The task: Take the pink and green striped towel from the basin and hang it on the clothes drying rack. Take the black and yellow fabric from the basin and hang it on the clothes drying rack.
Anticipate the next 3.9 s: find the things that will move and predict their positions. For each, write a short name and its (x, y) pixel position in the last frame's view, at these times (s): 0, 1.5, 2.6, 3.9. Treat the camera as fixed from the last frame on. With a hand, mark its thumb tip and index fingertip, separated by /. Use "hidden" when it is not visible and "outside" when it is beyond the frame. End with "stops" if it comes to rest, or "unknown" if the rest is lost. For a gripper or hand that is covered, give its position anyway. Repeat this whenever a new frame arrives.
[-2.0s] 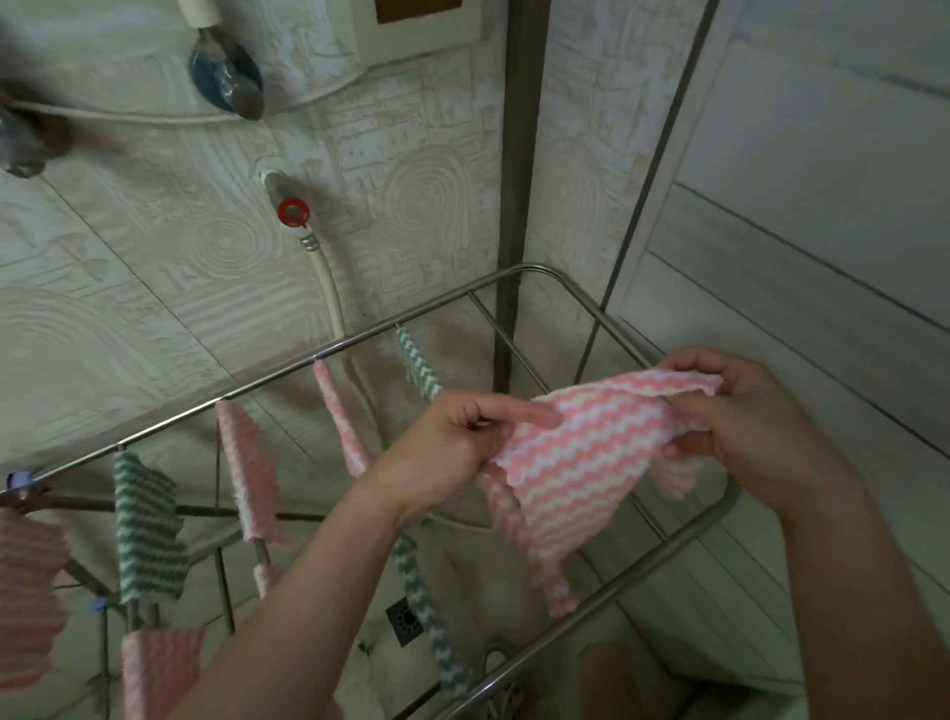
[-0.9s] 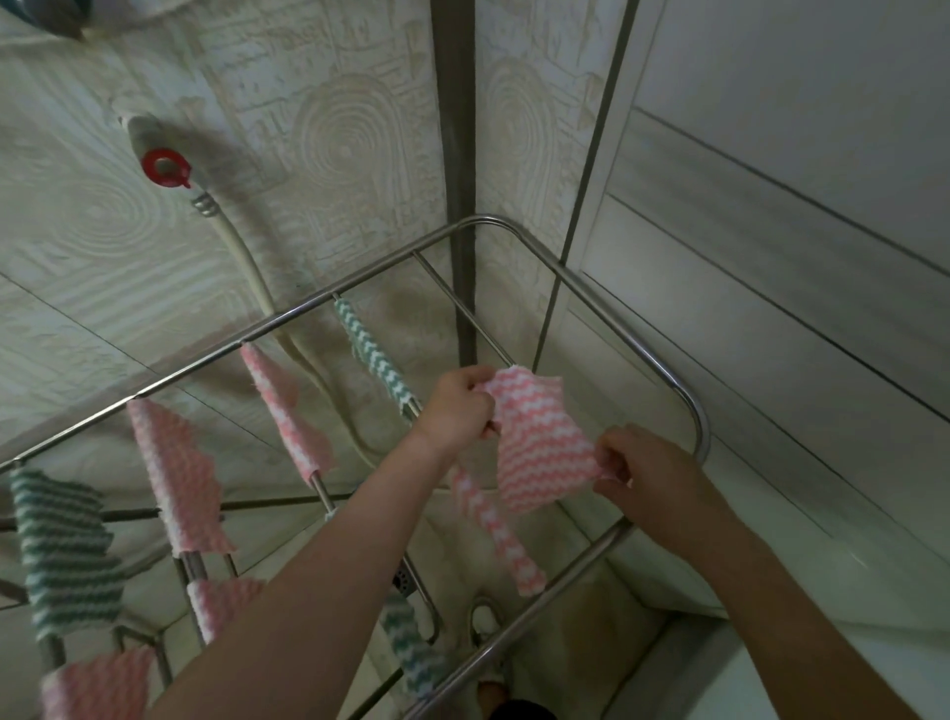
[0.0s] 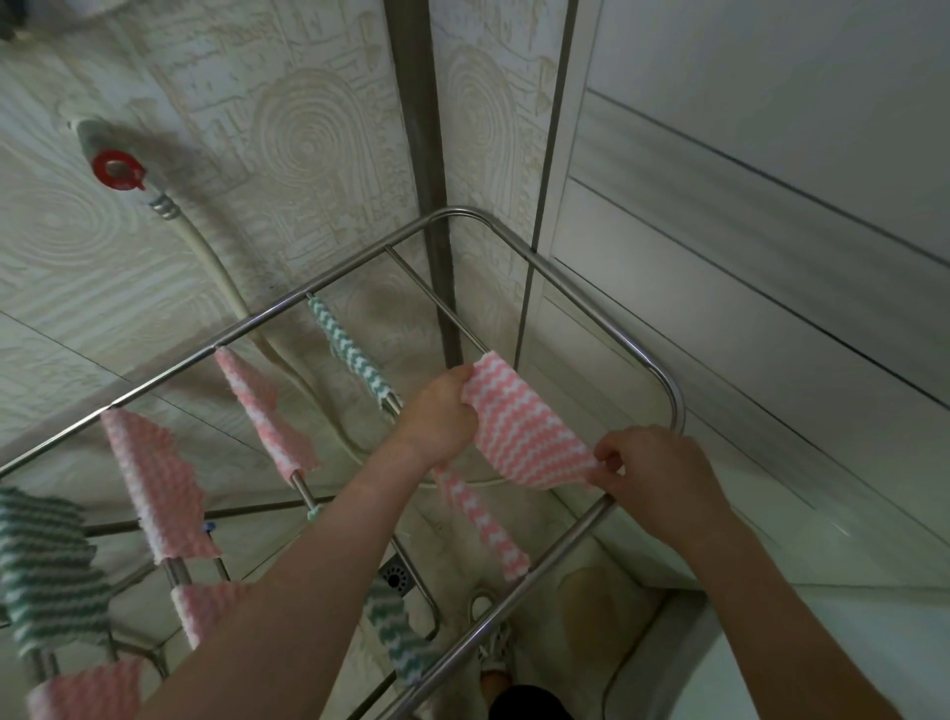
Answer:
pink and white striped towel: (524, 429) (536, 427) (526, 474) (526, 474)
left hand: (462, 406)/(474, 363) (473, 447)/(481, 440) outside outside
right hand: (578, 463)/(588, 455) (589, 470)/(586, 449) outside outside

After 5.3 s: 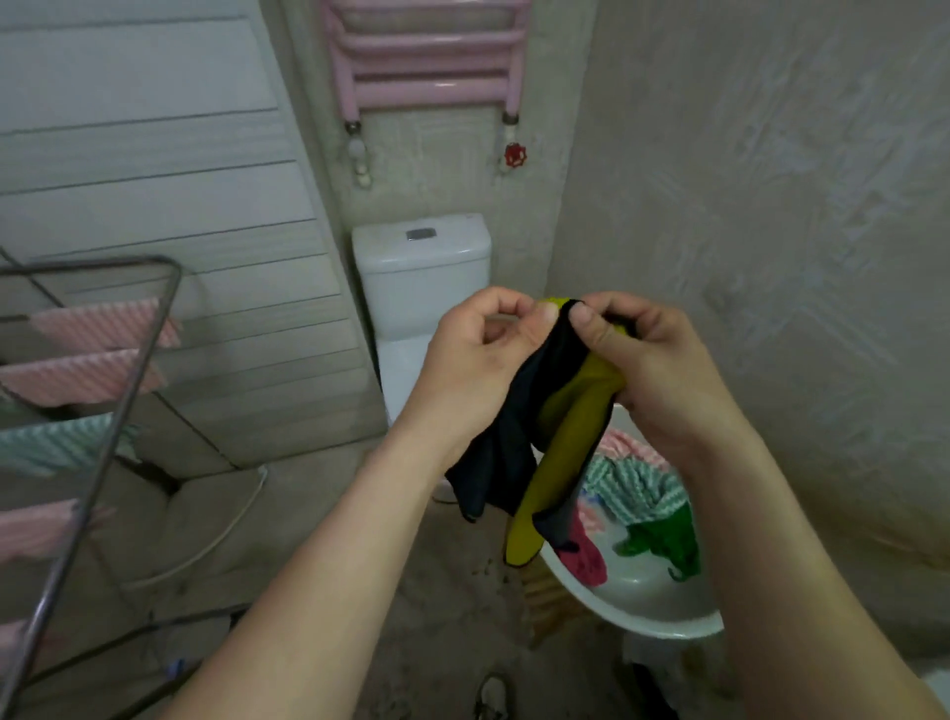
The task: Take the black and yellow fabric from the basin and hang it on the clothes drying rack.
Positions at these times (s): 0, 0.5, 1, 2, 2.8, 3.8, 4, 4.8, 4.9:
black cloth with yellow backing: (508, 430) (256, 605) outside hidden hidden hidden hidden hidden hidden
yellow cloth with black trim: (572, 445) (426, 520) (359, 585) hidden hidden hidden hidden hidden hidden
left hand: (557, 306)/(549, 323) (228, 552)/(230, 574) outside unknown
right hand: (566, 305)/(561, 326) (368, 364)/(369, 399) (261, 446)/(270, 452) unknown

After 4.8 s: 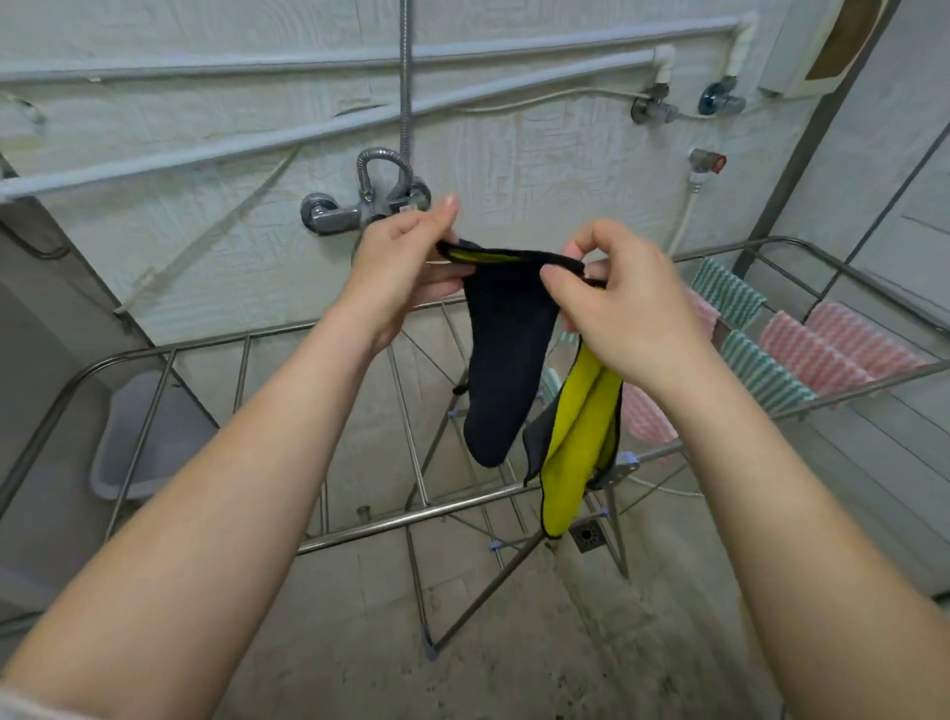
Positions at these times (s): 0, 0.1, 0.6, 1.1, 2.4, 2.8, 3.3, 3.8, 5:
black cloth with yellow backing: (505, 344) (495, 340) (384, 418) (399, 443) (407, 448) (404, 452) (405, 461) (404, 452) (427, 461)
yellow cloth with black trim: (576, 438) (563, 443) (445, 527) (431, 540) (456, 522) (455, 524) (456, 526) (457, 526) (475, 488)
left hand: (460, 206)/(459, 234) (457, 243)/(445, 248) (360, 391)/(387, 380) (348, 437)/(370, 415) (393, 400)/(394, 411) (379, 400)/(383, 399) (414, 401)/(407, 394) (410, 376)/(402, 381) (465, 467)/(472, 467)
right hand: (544, 264)/(562, 272) (517, 293)/(531, 296) (378, 439)/(380, 431) (420, 456)/(420, 471) (414, 475)/(443, 485) (413, 473)/(434, 488) (413, 466)/(419, 453) (414, 471)/(423, 469) (468, 445)/(451, 396)

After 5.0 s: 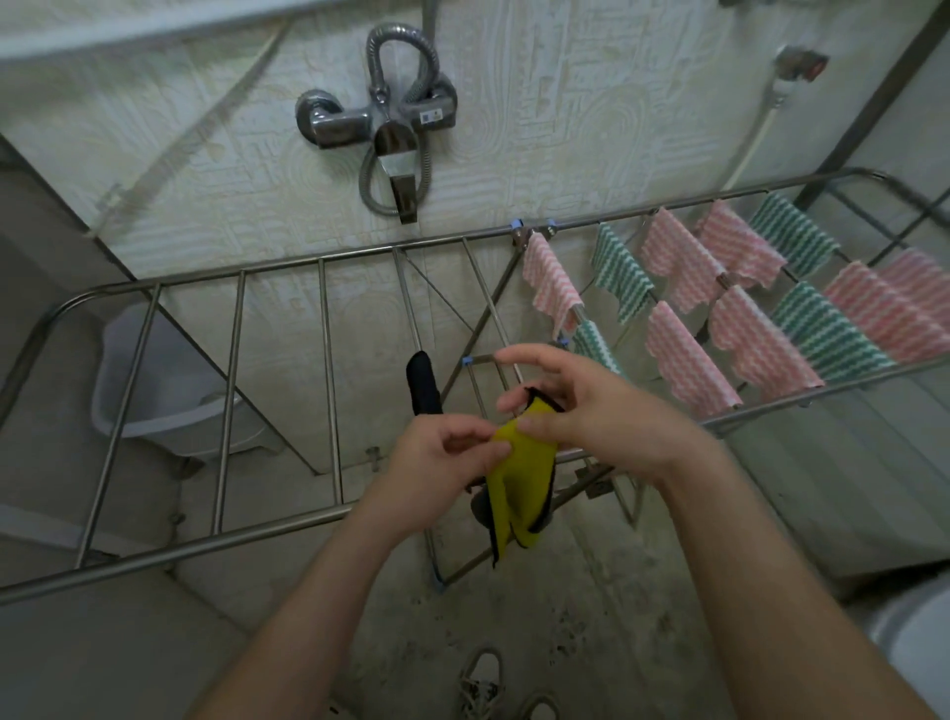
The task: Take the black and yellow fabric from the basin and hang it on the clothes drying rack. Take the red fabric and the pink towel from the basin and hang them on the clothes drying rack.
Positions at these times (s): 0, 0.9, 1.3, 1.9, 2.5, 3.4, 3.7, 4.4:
yellow cloth with black trim: (520, 475) (525, 332) (512, 342) (567, 366) (520, 360) (534, 395) (532, 380) (539, 354)
left hand: (506, 447)/(515, 449) (414, 220)/(435, 233) (448, 259)/(464, 269) (553, 302)/(532, 317) (496, 317)/(491, 314) (543, 384)/(513, 322) (540, 378)/(506, 318) (776, 404)/(777, 422)
right hand: (512, 424)/(492, 363) (601, 245)/(602, 262) (541, 351)/(534, 356) (623, 396)/(615, 394) (530, 415)/(540, 428) (558, 441)/(553, 445) (556, 433)/(553, 443) (820, 490)/(807, 477)

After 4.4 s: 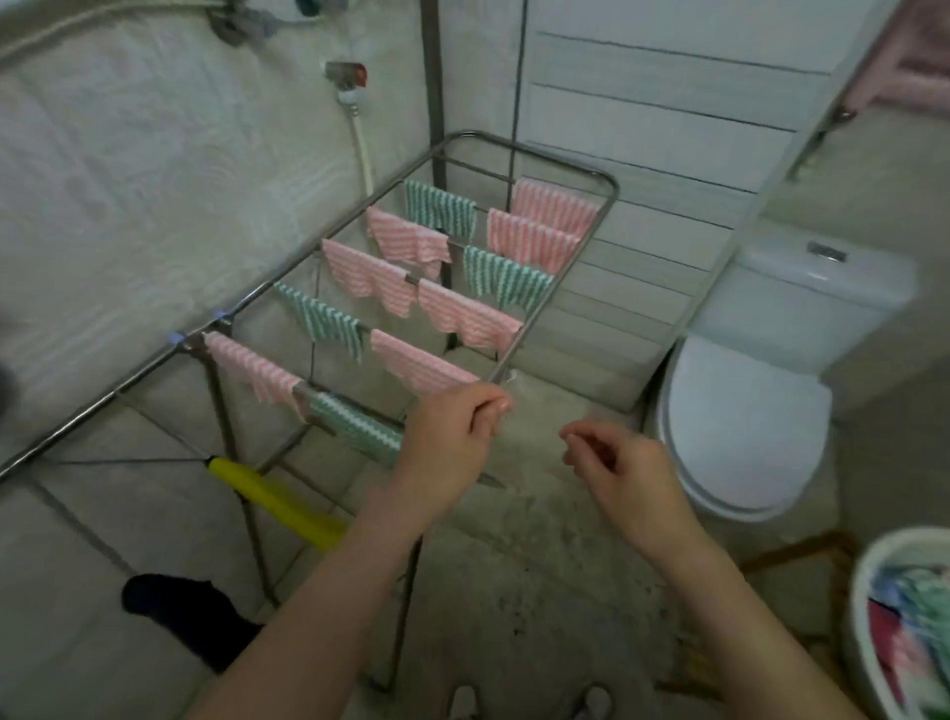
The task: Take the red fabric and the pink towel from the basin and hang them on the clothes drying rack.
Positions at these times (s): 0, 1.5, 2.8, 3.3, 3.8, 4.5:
red cloth with dark backing: (886, 641) (946, 598) (675, 406) (337, 467) outside (93, 503)
pink and white striped towel: (913, 671) (918, 628) (774, 558) (475, 438) (142, 550) (137, 550)
left hand: (497, 401)/(509, 410) (947, 524)/outside (643, 246)/(653, 224) (320, 446)/(330, 429) outside (39, 454)/(49, 444)
right hand: (566, 440)/(553, 435) (907, 645)/(900, 647) (650, 442)/(659, 465) (422, 308)/(422, 320) outside (161, 479)/(180, 503)

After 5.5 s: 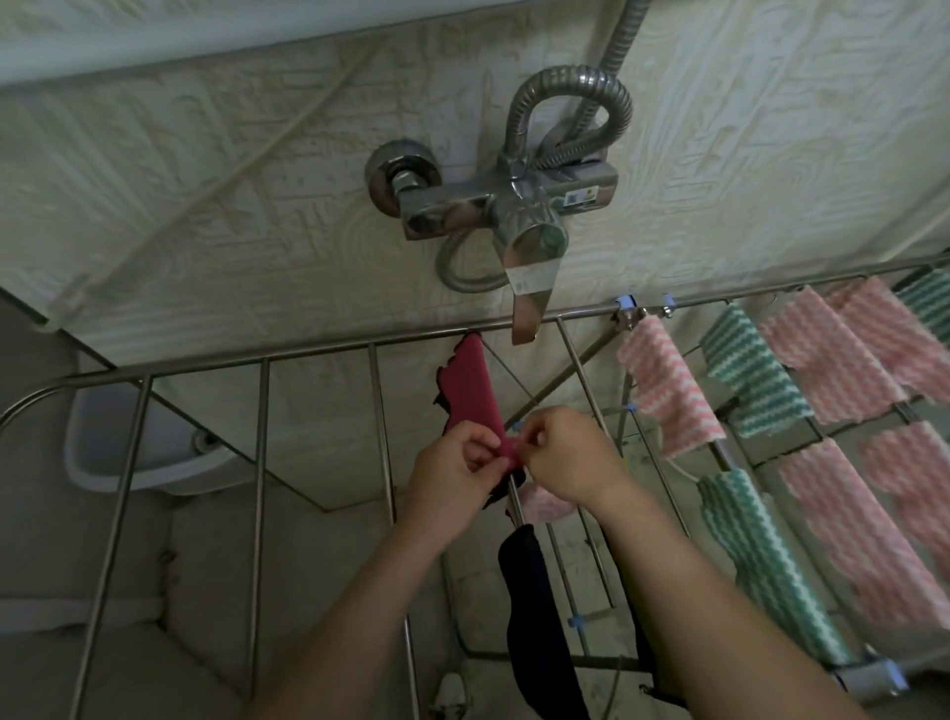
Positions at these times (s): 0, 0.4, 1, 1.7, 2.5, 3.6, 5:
pink and white striped towel: (545, 502) (553, 508) (545, 506) (573, 474) (438, 539) (378, 430) (381, 414)
left hand: (510, 461)/(504, 448) (516, 461)/(504, 390) (534, 473)/(501, 368) (557, 486)/(566, 485) (347, 558)/(349, 519) (334, 434)/(302, 365) (407, 475)/(388, 404)
right hand: (516, 444)/(520, 453) (506, 447)/(512, 462) (519, 455)/(517, 468) (591, 458)/(574, 445) (563, 472)/(565, 482) (422, 371)/(443, 333) (488, 461)/(501, 444)

